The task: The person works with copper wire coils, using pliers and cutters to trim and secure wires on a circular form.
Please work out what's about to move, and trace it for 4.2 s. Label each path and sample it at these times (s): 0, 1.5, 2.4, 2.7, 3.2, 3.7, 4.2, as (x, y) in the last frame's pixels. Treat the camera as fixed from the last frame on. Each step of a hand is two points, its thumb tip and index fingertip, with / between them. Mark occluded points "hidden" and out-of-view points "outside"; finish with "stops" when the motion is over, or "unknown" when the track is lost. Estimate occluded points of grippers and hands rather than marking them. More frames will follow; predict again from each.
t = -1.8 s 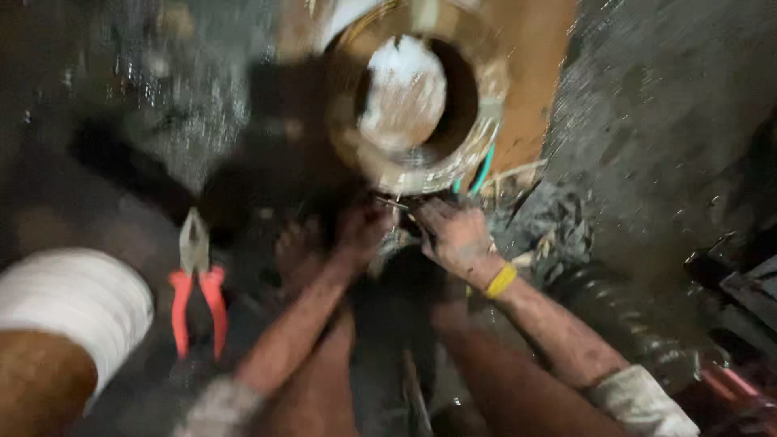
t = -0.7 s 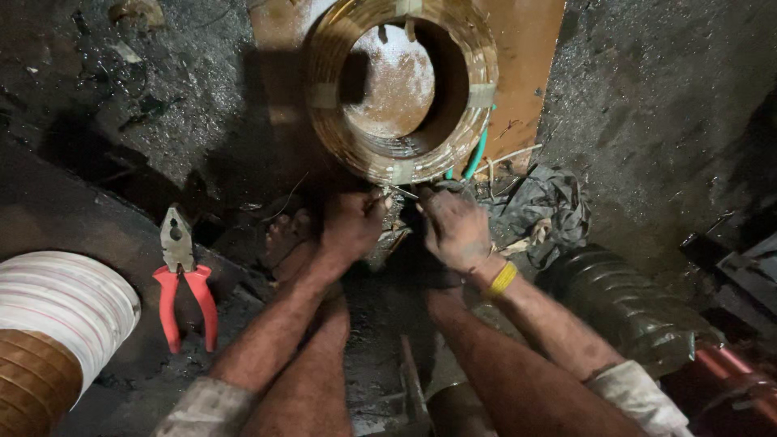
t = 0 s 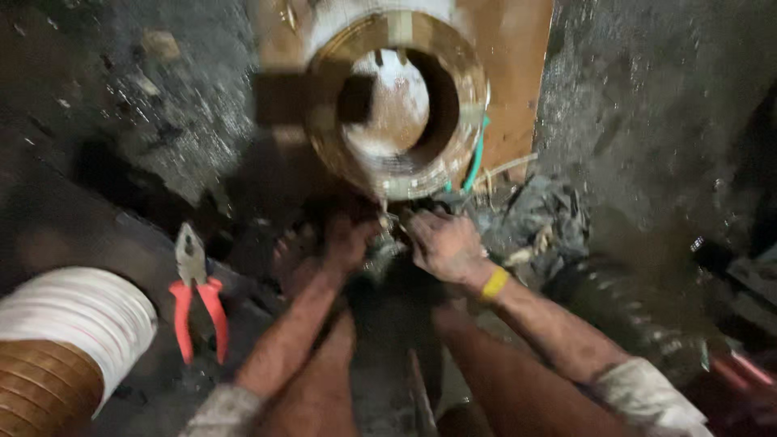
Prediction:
steel knife: (401, 222) hidden hidden (460, 217) (422, 225) hidden hidden
left hand: (379, 219)/(377, 216) (372, 221)/(371, 207) (359, 300)/(354, 279) (372, 219)/(376, 233) (378, 219)/(384, 226) (370, 234)/(377, 232) (389, 225)/(375, 211)
right hand: (417, 236)/(410, 215) (411, 229)/(406, 211) (425, 249)/(427, 244) (458, 232)/(465, 224) (442, 240)/(438, 221) (419, 241)/(410, 216) (466, 219)/(467, 210)

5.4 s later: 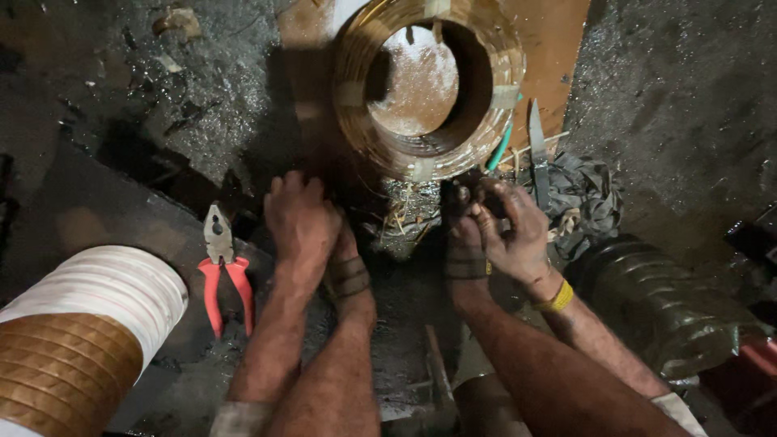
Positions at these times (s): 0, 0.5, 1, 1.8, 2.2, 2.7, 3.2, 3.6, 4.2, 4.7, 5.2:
short piece of thin copper wire: hidden (415, 255) (402, 251) (397, 217) (414, 208) (420, 208) (419, 219) (417, 222) (415, 221) (416, 220) (414, 229)
left hand: (328, 195)/(317, 193) (417, 268)/(416, 259) (377, 267)/(377, 253) (383, 230)/(386, 222) (407, 217)/(411, 209) (409, 216)/(416, 203) (411, 216)/(418, 205) (405, 217)/(413, 206) (403, 222)/(406, 206) (410, 209)/(412, 212) (404, 215)/(409, 204)
right hand: (478, 208)/(490, 184) (430, 262)/(422, 251) (435, 253)/(428, 241) (418, 210)/(413, 212) (428, 216)/(425, 221) (441, 215)/(431, 203) (432, 204)/(427, 210) (428, 205)/(423, 211) (427, 206)/(425, 210) (425, 219)/(421, 207) (425, 223)/(422, 212)

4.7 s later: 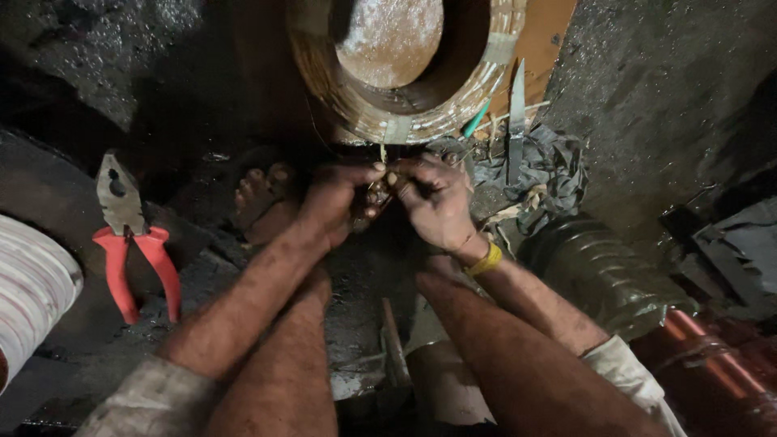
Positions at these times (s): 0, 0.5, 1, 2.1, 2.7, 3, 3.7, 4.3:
right hand: (397, 182)/(394, 167) (397, 187)/(395, 173) (410, 192)/(412, 168) (399, 173)/(395, 167) (415, 196)/(407, 190) (414, 171)/(403, 169) (407, 189)/(408, 178) (405, 189)/(407, 179)

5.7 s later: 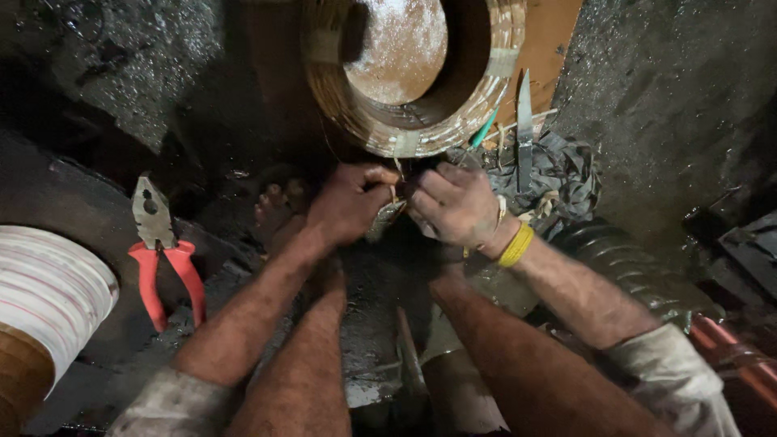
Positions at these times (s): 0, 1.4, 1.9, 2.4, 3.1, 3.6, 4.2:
green-handled wire cutters: (486, 126) (486, 126) (501, 105) (518, 129) (447, 199) (445, 198) (484, 184)
short piece of thin copper wire: (397, 198) (393, 192) (418, 199) (409, 197) (394, 217) (393, 221) (418, 203)
left hand: (389, 193)/(398, 184) (389, 189)/(398, 189) (398, 185)/(400, 185) (405, 184)/(406, 183) (408, 181)/(405, 176) (410, 183)/(405, 183) (403, 195)/(402, 181)
right hand: (416, 194)/(417, 185) (420, 209)/(419, 202) (481, 137)/(500, 110) (513, 167)/(504, 154) (437, 230)/(450, 204) (440, 228)/(448, 206) (469, 203)/(488, 214)

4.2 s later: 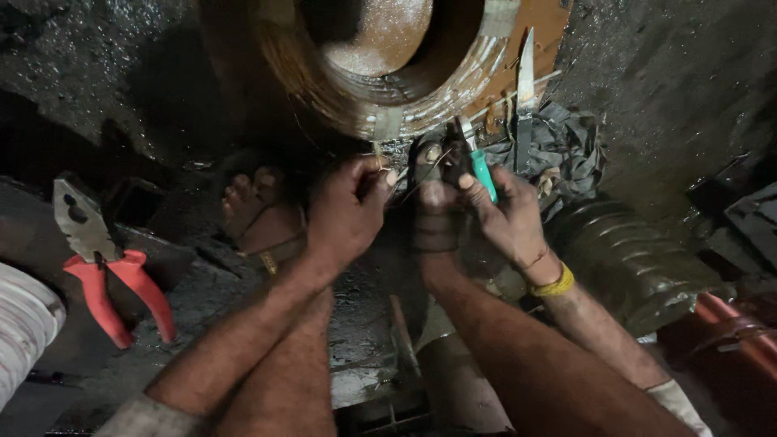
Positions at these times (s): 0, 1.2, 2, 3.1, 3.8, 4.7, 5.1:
paper-wrapped copper coil: (384, 36) (384, 36) (384, 36) (384, 36) outside (606, 178) (567, 184)
green-handled wire cutters: (478, 163) (444, 180) (363, 240) (496, 115) (562, 94) stops
short piece of thin copper wire: (406, 188) hidden (328, 198) hidden hidden hidden hidden
right hand: (463, 184)/(485, 195) (433, 178)/(446, 161) (375, 262)/(395, 250) (483, 150)/(505, 142) (441, 180)/(452, 171) (543, 205)/(617, 148) (506, 168)/(544, 147)

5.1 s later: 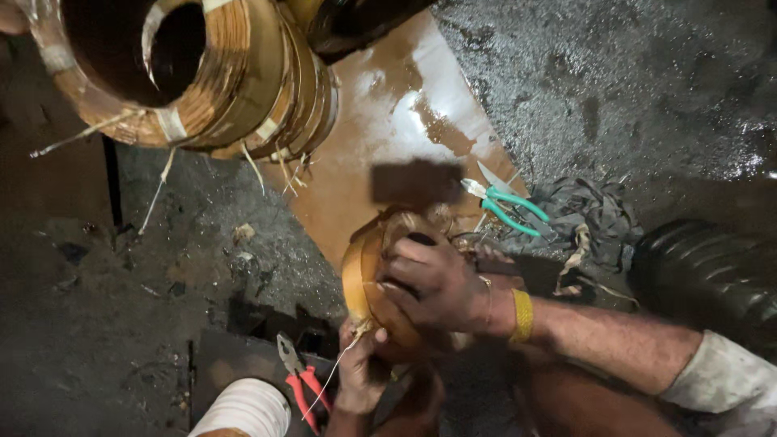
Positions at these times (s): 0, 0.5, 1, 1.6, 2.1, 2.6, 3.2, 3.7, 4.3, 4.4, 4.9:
paper-wrapped copper coil: (395, 289) (400, 286) (362, 274) outside outside outside outside hidden hidden hidden hidden
paper-wrapped copper coil: (362, 19) (362, 19) (362, 19) (362, 19) (362, 19) outside (374, 189) (378, 206) (388, 205) (392, 196) (363, 178)
left hand: (383, 332)/(381, 305) (369, 342)/(372, 323) (371, 305)/(375, 268) (431, 284)/(423, 257) (429, 298)/(424, 267) (431, 293)/(422, 271) (353, 257)/(355, 229) (380, 278)/(396, 274) (417, 276)/(429, 279) (402, 285)/(414, 291) (412, 267)/(414, 269)
right hand: (385, 289)/(383, 276) (418, 275)/(408, 254) (402, 342)/(394, 258) (156, 108)/(67, 50) (356, 14)/outside outside (385, 264)/(395, 228) (419, 276)/(403, 267) (456, 250)/(458, 203) (458, 244)/(456, 198) (442, 198)/(428, 158)

